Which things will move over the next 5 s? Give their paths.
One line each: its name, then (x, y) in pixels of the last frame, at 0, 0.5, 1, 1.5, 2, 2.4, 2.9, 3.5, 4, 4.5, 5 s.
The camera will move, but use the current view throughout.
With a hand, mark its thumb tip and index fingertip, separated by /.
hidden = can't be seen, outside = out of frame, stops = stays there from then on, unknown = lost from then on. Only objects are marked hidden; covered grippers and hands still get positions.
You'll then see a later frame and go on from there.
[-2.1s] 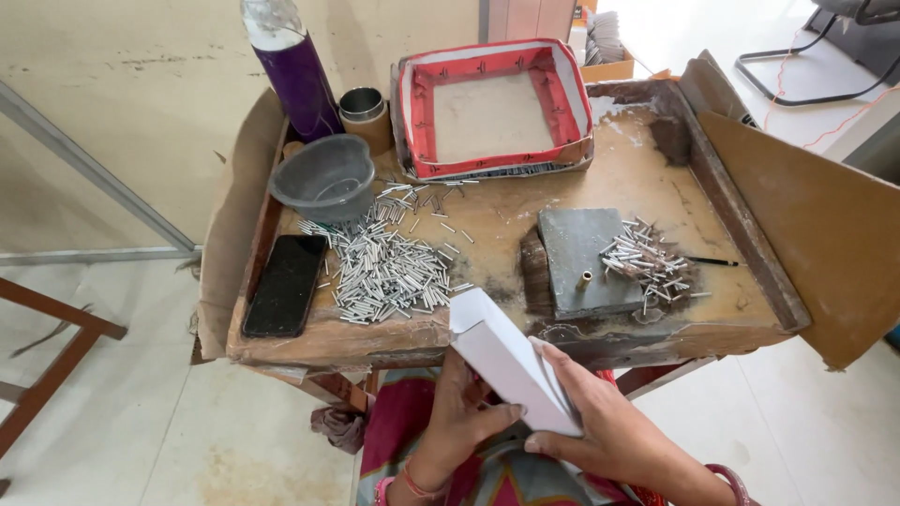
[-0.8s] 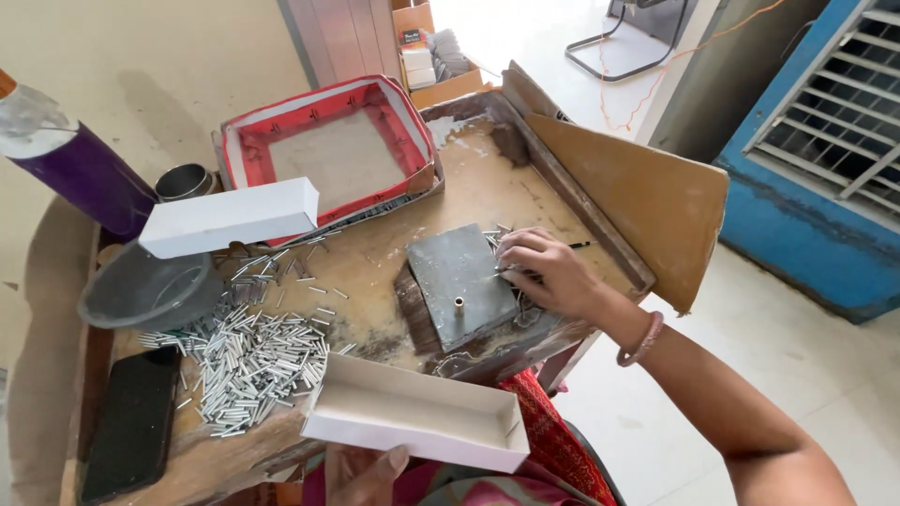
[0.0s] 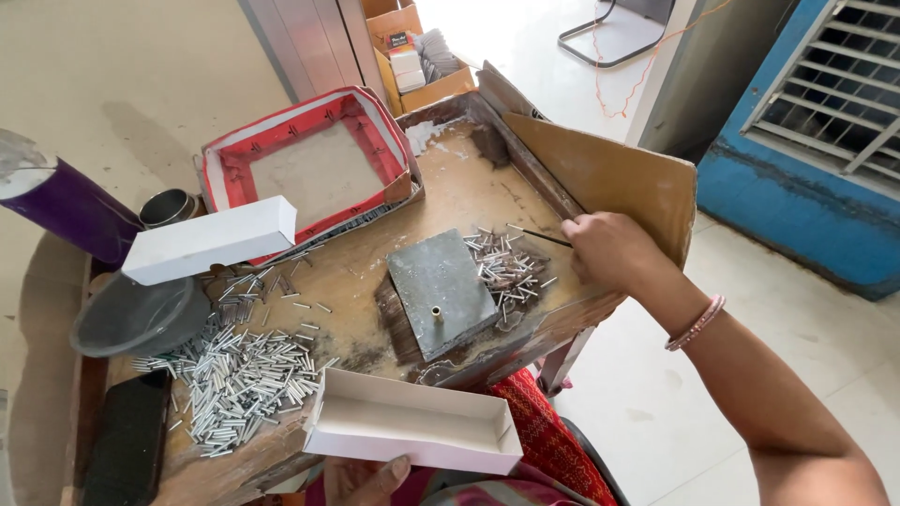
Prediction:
white cardboard box base: (413, 422) (451, 423) (469, 419) (459, 405) (461, 366) (452, 379) (459, 378) (278, 467) (225, 494) outside (391, 454)
handful of bristled metal ferrules: (502, 264) (500, 269) (498, 274) (496, 260) (497, 229) (427, 359) (451, 373) (292, 485) outside outside (392, 452)
left hand: (397, 455)/(366, 409) (431, 456)/(409, 404) (457, 456)/(439, 403) (443, 449)/(425, 402) (446, 407)/(427, 362) (437, 417)/(414, 366) (436, 421)/(418, 361) outside/(228, 448) outside/(180, 491) outside/(150, 504) (391, 495)/(356, 427)
right hand: (583, 251)/(582, 241) (496, 281)/(479, 238) (501, 303)/(482, 263) (496, 266)/(490, 245) (479, 248)/(461, 233) (427, 388)/(389, 361) (456, 330)/(434, 319) (445, 505)/(423, 495) (428, 499)/(417, 488) (371, 394)/(368, 385) (448, 332)/(441, 323)

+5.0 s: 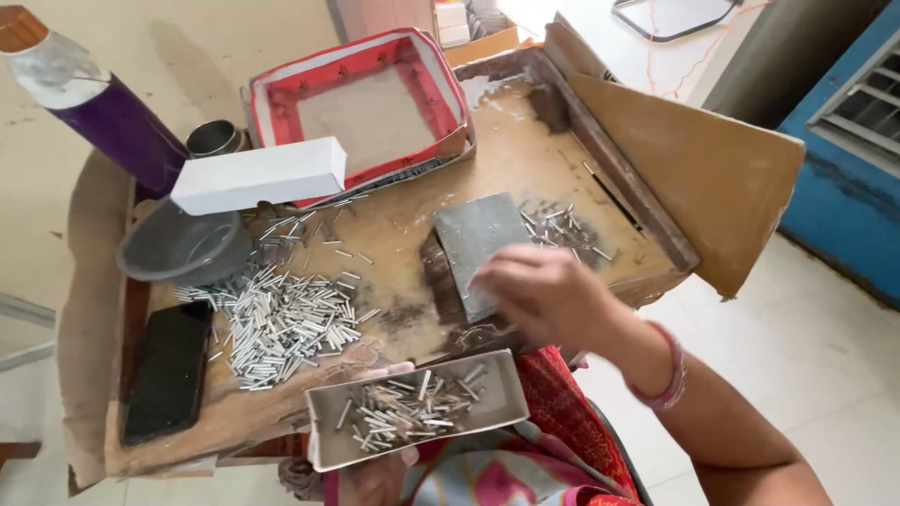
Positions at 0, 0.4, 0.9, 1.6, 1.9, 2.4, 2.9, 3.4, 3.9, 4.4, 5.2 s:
white cardboard box lid: (259, 176) (259, 176) (259, 176) (259, 176) (259, 176) (259, 176) (259, 176) (259, 176) (259, 176) (242, 165) (377, 106)
white cardboard box base: (418, 409) (589, 429) (587, 377) (566, 359) (562, 362) (576, 352) (586, 353) (618, 388) (383, 117) (370, 137) (370, 137)
handful of bristled metal ferrules: (411, 408) (588, 419) (578, 370) (568, 346) (561, 350) (569, 344) (576, 344) (596, 385) (377, 114) (304, 113) hidden
small bunch of bristled metal ferrules: (560, 229) (571, 246) (560, 244) (547, 276) (549, 281) (609, 307) hidden hidden hidden hidden hidden
left hand: (417, 448)/(384, 381) (566, 453)/(576, 396) (573, 403)/(574, 373) (576, 378)/(581, 371) (580, 376)/(583, 367) (584, 375)/(580, 362) (587, 382)/(579, 355) (556, 426)/(569, 386) (298, 335)/(287, 328) (297, 314)/(290, 317) (308, 311)/(297, 310)
right hand: (490, 293)/(483, 284) (580, 235)/(552, 223) (581, 218)/(571, 197) (558, 288)/(552, 269) (552, 286)/(557, 276) (621, 305)/(616, 298) (626, 356)/(614, 314) (669, 412)/(643, 332) (425, 151)/(417, 86) (312, 156)/(288, 90) (483, 158)/(473, 116)

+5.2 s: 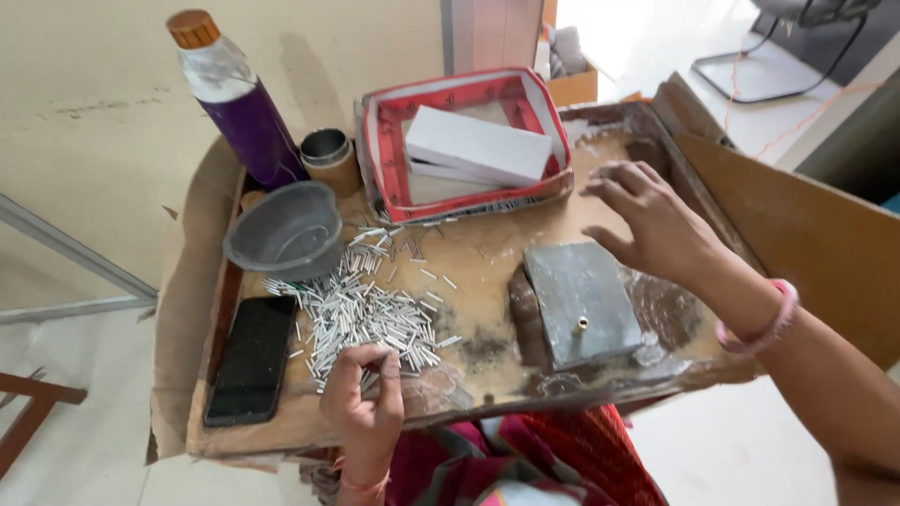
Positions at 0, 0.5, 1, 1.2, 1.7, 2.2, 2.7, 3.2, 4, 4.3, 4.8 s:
left hand: (392, 354)/(383, 352) (539, 374)/(543, 364) (511, 296)/(490, 270) (509, 308)/(501, 288) (517, 282)/(522, 272) (519, 351)/(515, 347) (522, 365)/(521, 356) (523, 360)/(522, 353) (550, 430)/(567, 402) (559, 435)/(569, 433) (557, 439)/(561, 435)
right hand: (587, 233)/(587, 191) (632, 348)/(636, 320) (583, 314)/(584, 308) (578, 330)/(577, 312) (544, 381)/(543, 366) (536, 359)/(532, 346) (534, 364)/(535, 353) (562, 419)/(561, 410) (575, 422)/(572, 415) (578, 434)/(569, 428) (575, 440)/(580, 432)

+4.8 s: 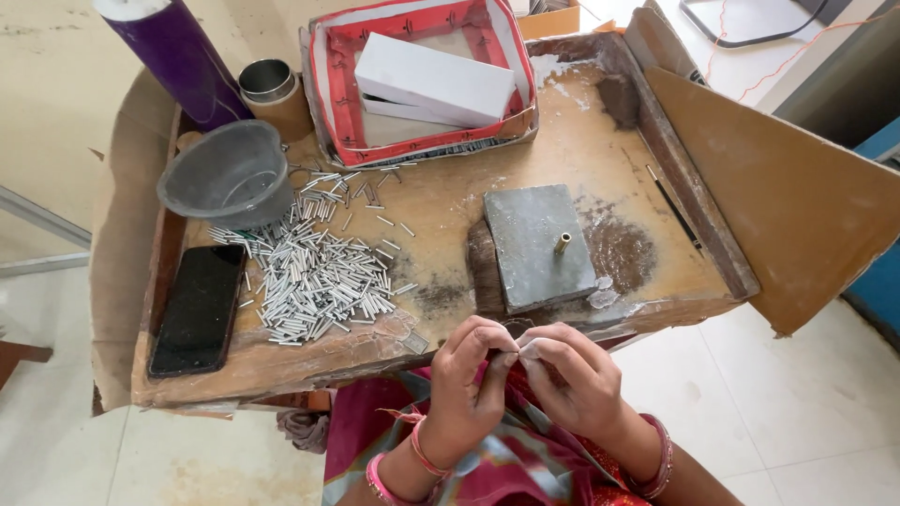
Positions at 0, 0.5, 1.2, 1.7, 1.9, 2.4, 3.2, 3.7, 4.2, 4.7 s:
small silver ferrule: (404, 290) (404, 290) (421, 298) (432, 303) (513, 336) (518, 349) (533, 359) (534, 352) (544, 364) (548, 361)
left hand: (507, 352)/(509, 348) (431, 326)/(428, 326) (418, 302)/(422, 294) (430, 306)/(432, 298) (501, 338)/(507, 330) (512, 360)/(516, 348) (528, 366)/(516, 363) (530, 363)/(518, 358) (532, 363)/(528, 366) (541, 364)/(530, 361)
right hand: (526, 353)/(530, 345) (493, 310)/(494, 297) (527, 335)/(523, 327) (522, 333)/(524, 325) (536, 336)/(525, 334) (532, 352)/(522, 342) (554, 358)/(553, 351) (549, 358)/(541, 347) (558, 368)/(562, 353) (557, 364)/(564, 358)

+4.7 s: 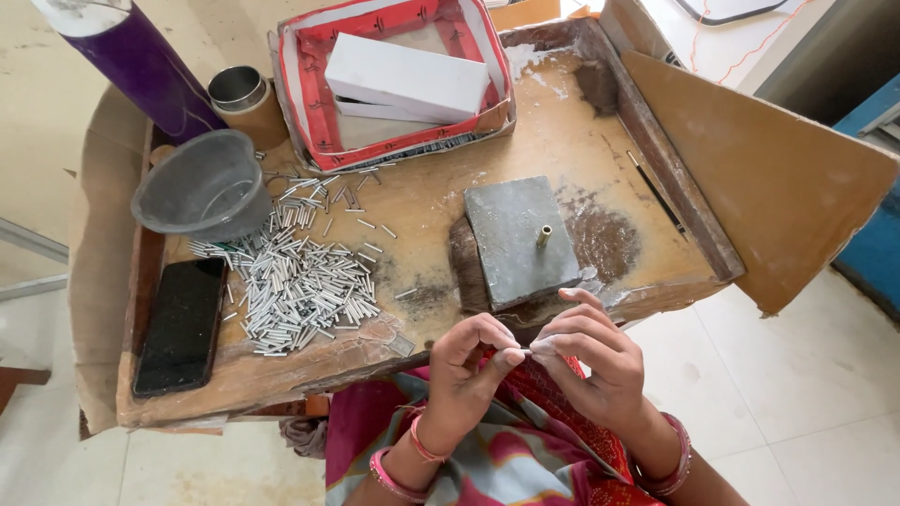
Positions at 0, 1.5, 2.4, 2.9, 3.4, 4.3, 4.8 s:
small silver ferrule: (525, 350) (534, 352) (594, 237) stops
left hand: (521, 353)/(510, 351) (533, 361)/(517, 359) (465, 238)/(456, 231) (428, 218)/(449, 218) (457, 289)/(454, 274) (506, 327)/(504, 326) (419, 298)/(421, 285)
right hand: (536, 352)/(542, 346) (550, 363)/(540, 359) (474, 327)/(468, 312) (474, 287)/(469, 269) (471, 285)/(472, 274) (521, 338)/(522, 313) (531, 333)/(533, 320)

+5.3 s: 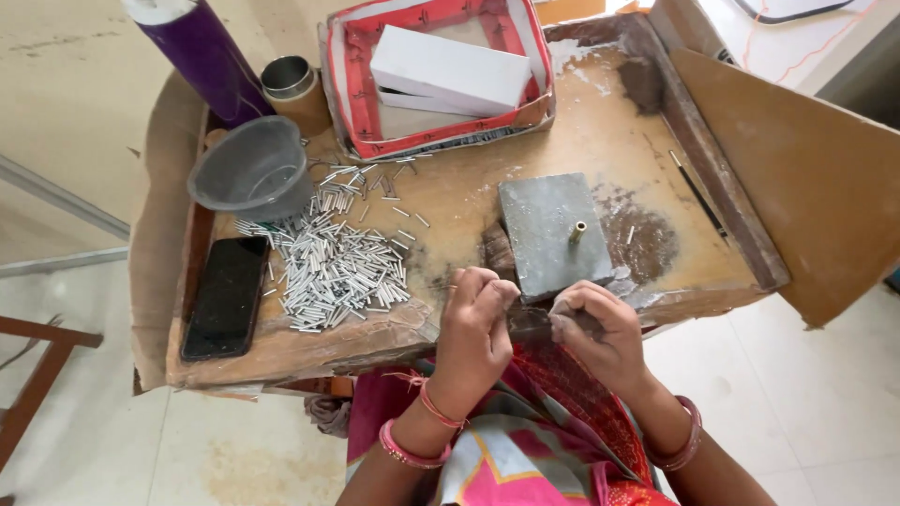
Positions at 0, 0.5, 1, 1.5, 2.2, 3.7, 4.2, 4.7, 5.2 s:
small silver ferrule: hidden hidden (562, 327) (573, 344) (576, 344) (651, 253) stops
left hand: (499, 304)/(508, 293) (551, 331)/(558, 314) (550, 342)/(561, 337) (568, 352)/(555, 347) (569, 349)/(557, 343) (552, 285)/(491, 210) (468, 211)/(493, 194) (440, 228)/(487, 212) (492, 298)/(493, 278)
right hand: (558, 320)/(560, 317) (572, 319)/(564, 317) (591, 343)/(590, 338) (593, 345)/(588, 337) (598, 351)/(593, 335) (655, 252)/(669, 243) (537, 307)/(542, 300) (515, 301)/(509, 287) (510, 295)/(512, 285)

